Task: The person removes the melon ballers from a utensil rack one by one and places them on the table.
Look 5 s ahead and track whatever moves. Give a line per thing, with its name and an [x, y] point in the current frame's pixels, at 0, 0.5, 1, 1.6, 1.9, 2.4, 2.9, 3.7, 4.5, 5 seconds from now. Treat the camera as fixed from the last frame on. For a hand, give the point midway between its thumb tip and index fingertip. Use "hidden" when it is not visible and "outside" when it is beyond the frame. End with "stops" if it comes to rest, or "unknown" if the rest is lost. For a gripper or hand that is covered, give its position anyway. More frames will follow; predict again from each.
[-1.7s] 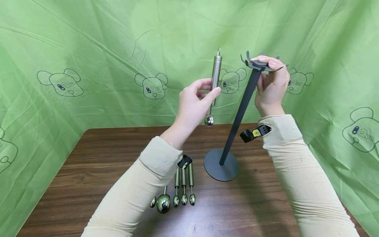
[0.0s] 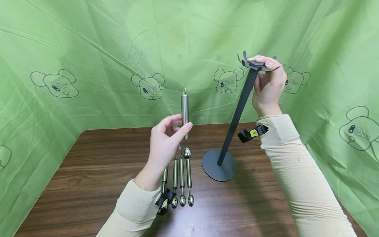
steel melon baller: [185, 121] [176, 134] [167, 146] [158, 157] [151, 163] [144, 172] [145, 178] [146, 181] stops
left hand: [187, 121] [177, 133] [167, 144] [157, 155] [151, 160] [144, 167] [144, 173] [146, 177] stops

